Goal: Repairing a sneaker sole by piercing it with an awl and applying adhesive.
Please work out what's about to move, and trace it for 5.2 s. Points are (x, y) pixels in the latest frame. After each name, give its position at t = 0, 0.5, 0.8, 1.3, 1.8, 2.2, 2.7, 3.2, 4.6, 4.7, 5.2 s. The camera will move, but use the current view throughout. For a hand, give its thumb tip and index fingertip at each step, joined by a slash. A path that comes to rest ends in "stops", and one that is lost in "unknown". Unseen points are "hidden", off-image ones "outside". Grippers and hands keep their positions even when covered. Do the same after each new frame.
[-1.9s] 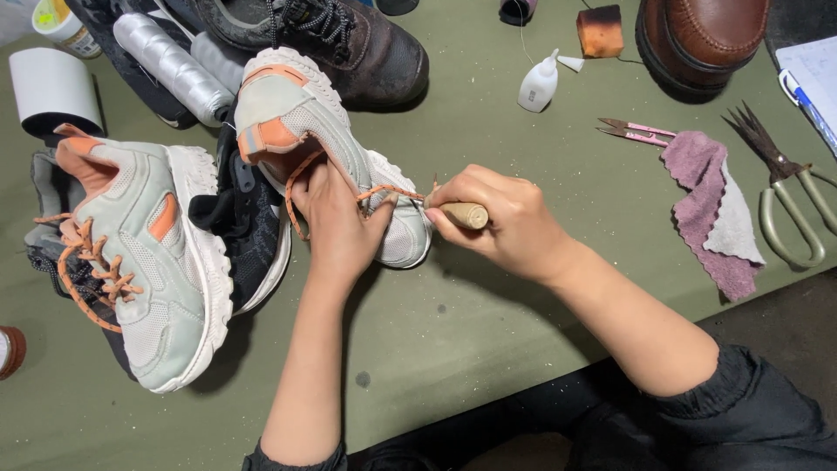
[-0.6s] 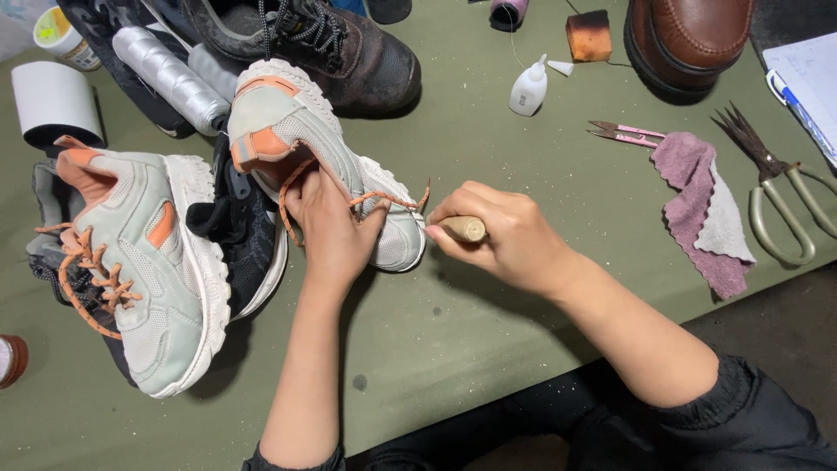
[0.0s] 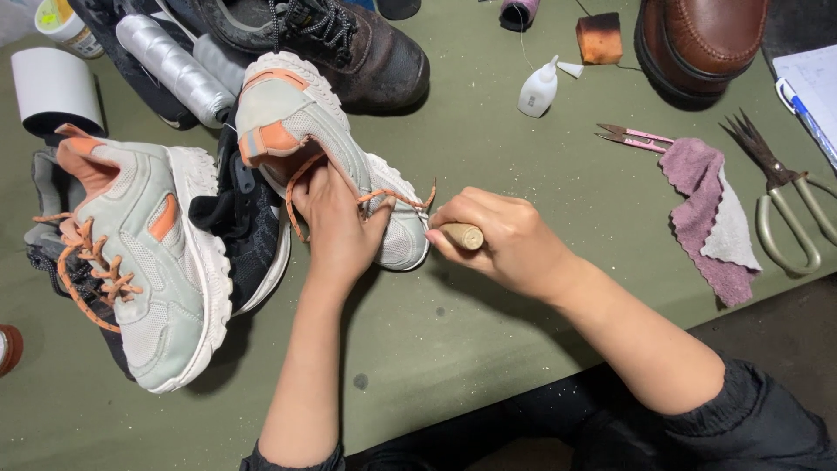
wooden-handled awl: (456, 234) (471, 221) (446, 253) (466, 232) (457, 278) (464, 254) (468, 262) (454, 283) hidden hidden (500, 246)
left hand: (389, 206)/(338, 150) (390, 203)/(342, 149) (392, 203)/(346, 149) (392, 203)/(345, 151) (392, 200)/(342, 145) (393, 202)/(343, 147) (392, 201)/(347, 151) (392, 199)/(342, 146) (388, 203)/(342, 157) (387, 203)/(345, 159) (399, 244)/(328, 166)
right hand: (431, 229)/(438, 232) (441, 216)/(446, 218) (423, 241)/(431, 249) (438, 226)/(441, 226) (433, 276)/(440, 275) (438, 251)/(442, 251) (441, 256)/(444, 259) (430, 270)/(437, 269) (434, 219)/(440, 218) (434, 227)/(440, 223) (517, 269)/(494, 259)

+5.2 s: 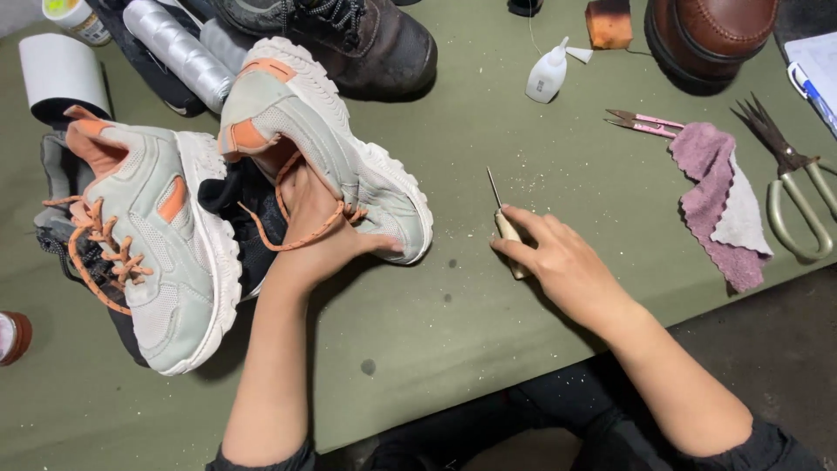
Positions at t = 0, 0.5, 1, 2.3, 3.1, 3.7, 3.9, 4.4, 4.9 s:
grey and orange sneaker: (324, 147) (328, 140) (324, 142) (341, 135) stops
wooden-handled awl: (507, 232) (512, 239) (488, 260) (475, 210) (485, 168) (491, 186) (485, 189) (471, 207) (446, 152)
left hand: (407, 228)/(337, 149) (398, 224)/(341, 146) (379, 214)/(347, 188) (399, 200)/(374, 190) (397, 203)/(373, 195) stops
right hand: (525, 255)/(501, 245) (521, 241)/(516, 231) (480, 264)/(481, 254) (453, 206)/(461, 207) (478, 143)/(485, 162) (481, 167)/(488, 183) (470, 172)/(478, 187) (441, 197)/(456, 203) (433, 134)/(445, 142)

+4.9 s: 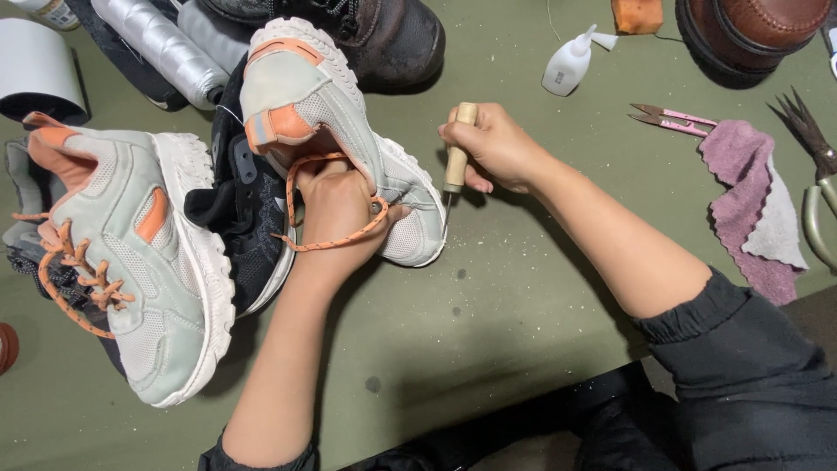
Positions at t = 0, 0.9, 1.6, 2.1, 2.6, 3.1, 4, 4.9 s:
wooden-handled awl: (458, 157) (498, 208) (467, 153) (499, 187) (529, 277) (533, 278) (494, 245) (516, 217)
right hand: (443, 136)/(457, 147) (475, 190)/(487, 206) (447, 128)/(461, 145) (493, 158)/(497, 176) (501, 278)/(498, 257) (507, 277)/(505, 265) (463, 243)/(465, 238) (494, 210)/(496, 210)

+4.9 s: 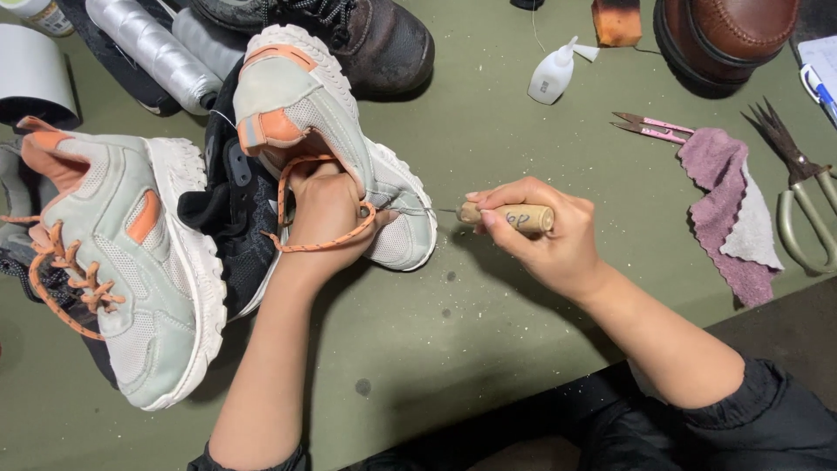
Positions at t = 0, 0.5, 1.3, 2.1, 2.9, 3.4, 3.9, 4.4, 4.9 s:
wooden-handled awl: (501, 216) (480, 280) (468, 177) (570, 178) (497, 212) (468, 198) (471, 194) (469, 188) (516, 223)
right hand: (480, 210)/(482, 210) (456, 276)/(458, 269) (454, 151)/(462, 175) (554, 173)/(547, 181) (485, 199)/(481, 211) (448, 191)/(450, 205) (453, 183)/(452, 202) (459, 167)/(456, 186) (501, 217)/(498, 226)

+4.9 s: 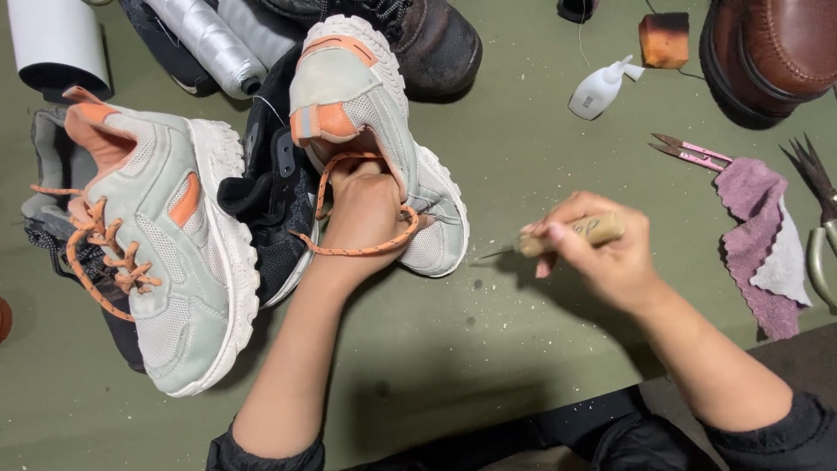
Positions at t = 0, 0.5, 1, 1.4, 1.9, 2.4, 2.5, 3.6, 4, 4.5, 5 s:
grey and orange sneaker: (375, 139) (373, 139) (375, 138) (375, 140) (331, 220) (367, 403) (374, 365) (408, 225) (412, 207) (376, 148) (381, 148)
wooden-handled awl: (560, 237) (534, 246) (503, 196) (542, 206) (579, 238) (624, 244) (669, 262) (704, 241) (644, 267) (591, 263) (568, 236)
left hand: (432, 219)/(397, 210) (431, 219)/(396, 213) (432, 220)/(395, 212) (433, 219)/(396, 211) (441, 247)/(413, 222) (454, 260)/(423, 217) (422, 225)/(398, 188) (479, 277)/(448, 239) (459, 258)/(422, 252) (427, 215)/(430, 221) (428, 227)/(440, 229)
right hand: (546, 229)/(540, 238) (518, 236)/(516, 247) (496, 173)/(493, 192) (539, 174)/(533, 196) (615, 264)/(587, 245) (642, 307)/(589, 293) (682, 321)/(615, 303) (735, 272)/(725, 237) (648, 264)/(655, 251) (576, 257)/(576, 252) (554, 234)/(550, 233)

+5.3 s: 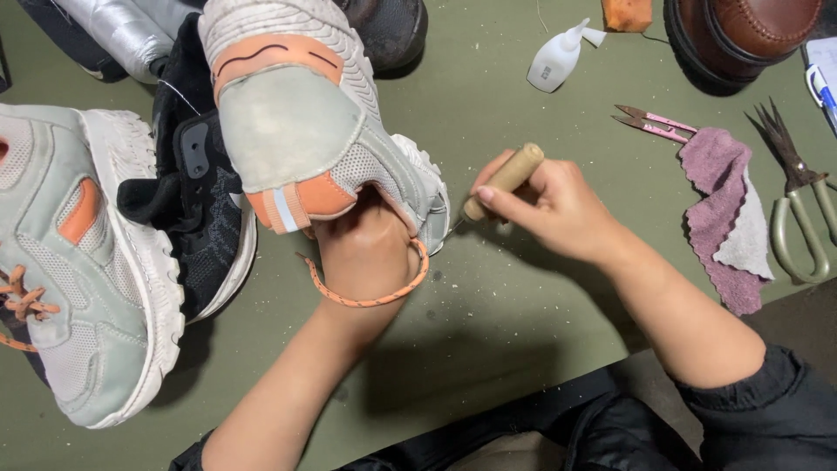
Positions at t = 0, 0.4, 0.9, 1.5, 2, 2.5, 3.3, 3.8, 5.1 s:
grey and orange sneaker: (319, 133) (323, 120) (320, 124) (326, 125) (318, 125) (319, 126) (320, 123) (311, 124) (294, 129)
wooden-handled awl: (497, 187) (499, 183) (515, 195) (511, 200) (501, 201) (508, 236) (507, 196) (508, 242) (529, 221)
left hand: (380, 229)/(391, 226) (372, 220)/(383, 210) (369, 218)/(377, 203) (376, 221)/(388, 207) (367, 224)/(375, 207) (373, 224)/(383, 215) (371, 222)/(380, 212) (392, 203)/(367, 197) (369, 189)/(361, 188)
right hand: (477, 196)/(477, 207) (492, 177)/(480, 190) (501, 200)/(496, 201) (498, 199)/(485, 204) (493, 196)/(477, 201) (490, 243)/(485, 235) (506, 188)/(486, 197) (505, 239)/(484, 243) (514, 219)/(507, 212)

